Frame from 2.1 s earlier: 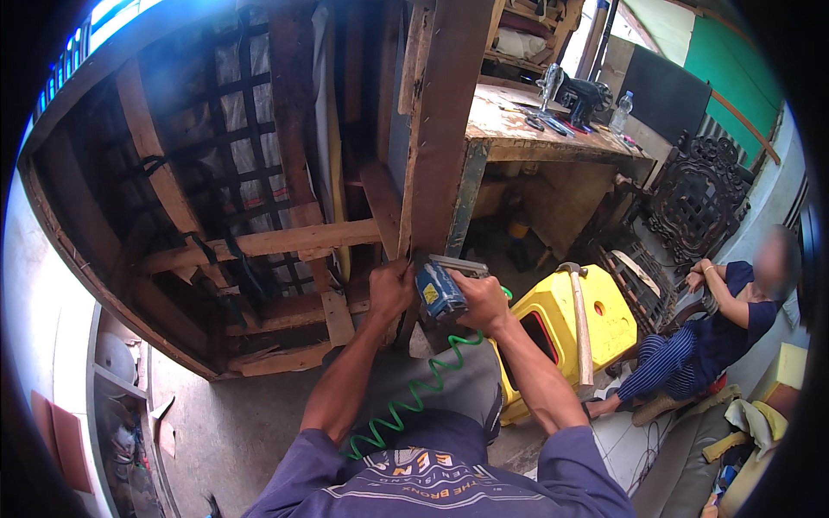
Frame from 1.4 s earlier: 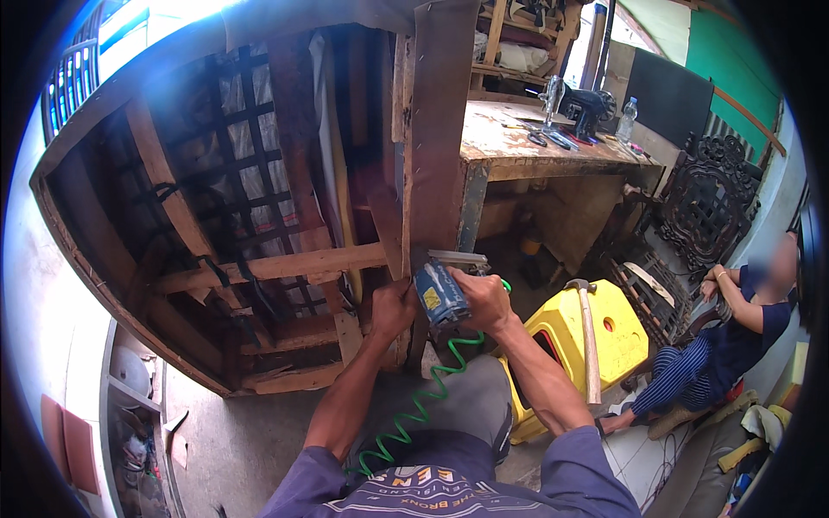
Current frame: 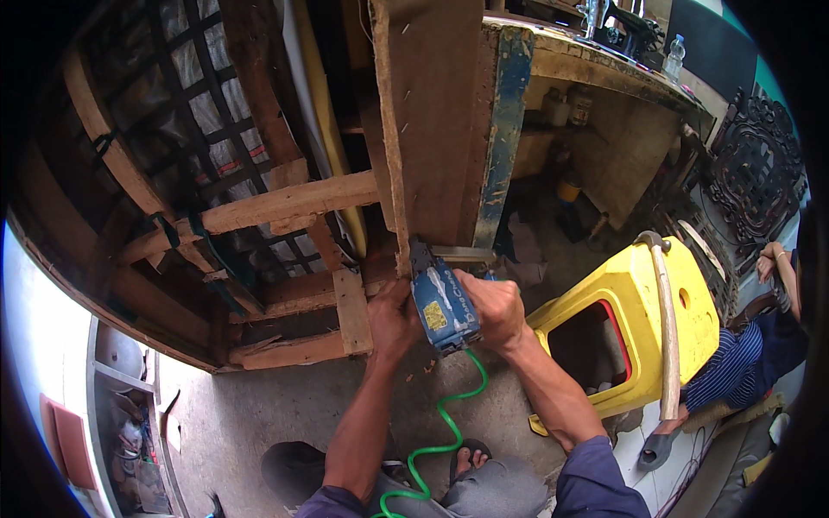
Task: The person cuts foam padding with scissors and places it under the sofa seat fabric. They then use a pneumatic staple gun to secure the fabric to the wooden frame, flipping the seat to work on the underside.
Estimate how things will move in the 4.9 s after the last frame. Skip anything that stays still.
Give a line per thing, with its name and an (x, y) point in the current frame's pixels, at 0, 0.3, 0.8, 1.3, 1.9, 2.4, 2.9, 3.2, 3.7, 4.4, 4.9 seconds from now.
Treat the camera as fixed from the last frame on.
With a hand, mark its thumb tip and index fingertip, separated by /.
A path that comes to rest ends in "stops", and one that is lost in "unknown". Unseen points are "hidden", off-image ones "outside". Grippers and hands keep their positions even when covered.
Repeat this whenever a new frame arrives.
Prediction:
blue pneumatic staple gun: (447, 300) (444, 294) (461, 341) (440, 337) (434, 331) (461, 357) (438, 354) (435, 348) (445, 375) (441, 368) (435, 361)
left hand: (414, 296)/(413, 293) (418, 297)/(418, 292) (429, 311)/(416, 322) (412, 321)/(414, 319) (426, 326)/(416, 318) (427, 339)/(413, 345) (405, 341)/(409, 336) (411, 345)/(405, 339) (420, 343)/(410, 337) (411, 345)/(410, 337) (403, 345)/(406, 339)
right hand: (456, 303)/(455, 282) (447, 297)/(452, 269) (458, 358)/(467, 327) (450, 336)/(449, 322) (448, 332)/(445, 311) (459, 370)/(467, 340) (445, 353)/(442, 338) (444, 347)/(441, 332) (445, 384)/(455, 356) (443, 378)/(439, 365) (439, 370)/(436, 358)

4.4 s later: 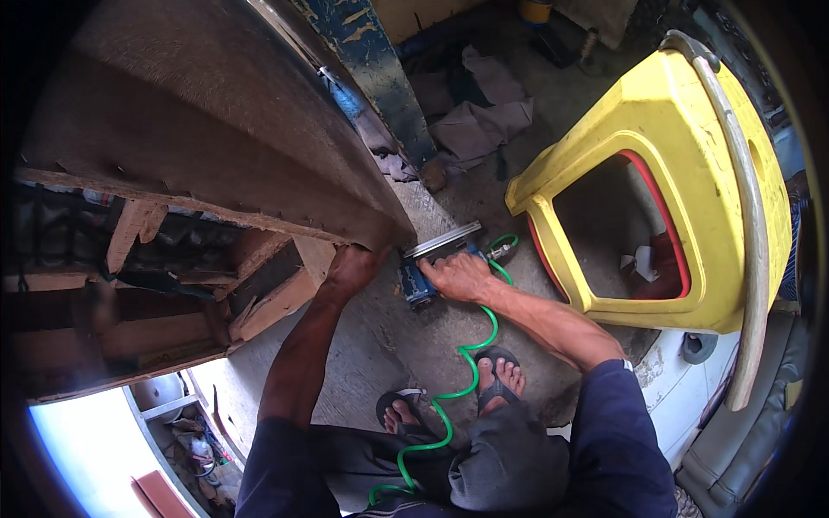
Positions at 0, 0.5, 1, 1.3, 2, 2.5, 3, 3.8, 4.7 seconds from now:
blue pneumatic staple gun: (433, 265) (421, 260) (418, 261) (418, 266) (413, 265) (408, 264) (403, 261) (400, 264) (447, 302)
left hand: (386, 252)/(382, 241) (377, 254)/(380, 245) (381, 252)/(374, 250) (374, 246)/(371, 240) (370, 248)/(365, 242) (361, 236)/(356, 234) (358, 239)/(355, 234) (359, 239)/(357, 223) (343, 292)/(347, 285)
right hand: (439, 277)/(429, 263) (429, 270)/(422, 256) (428, 270)/(419, 256) (430, 271)/(419, 256) (427, 264)/(417, 249) (426, 262)/(412, 246) (424, 257)/(410, 241) (425, 253)/(409, 238) (449, 311)/(459, 304)

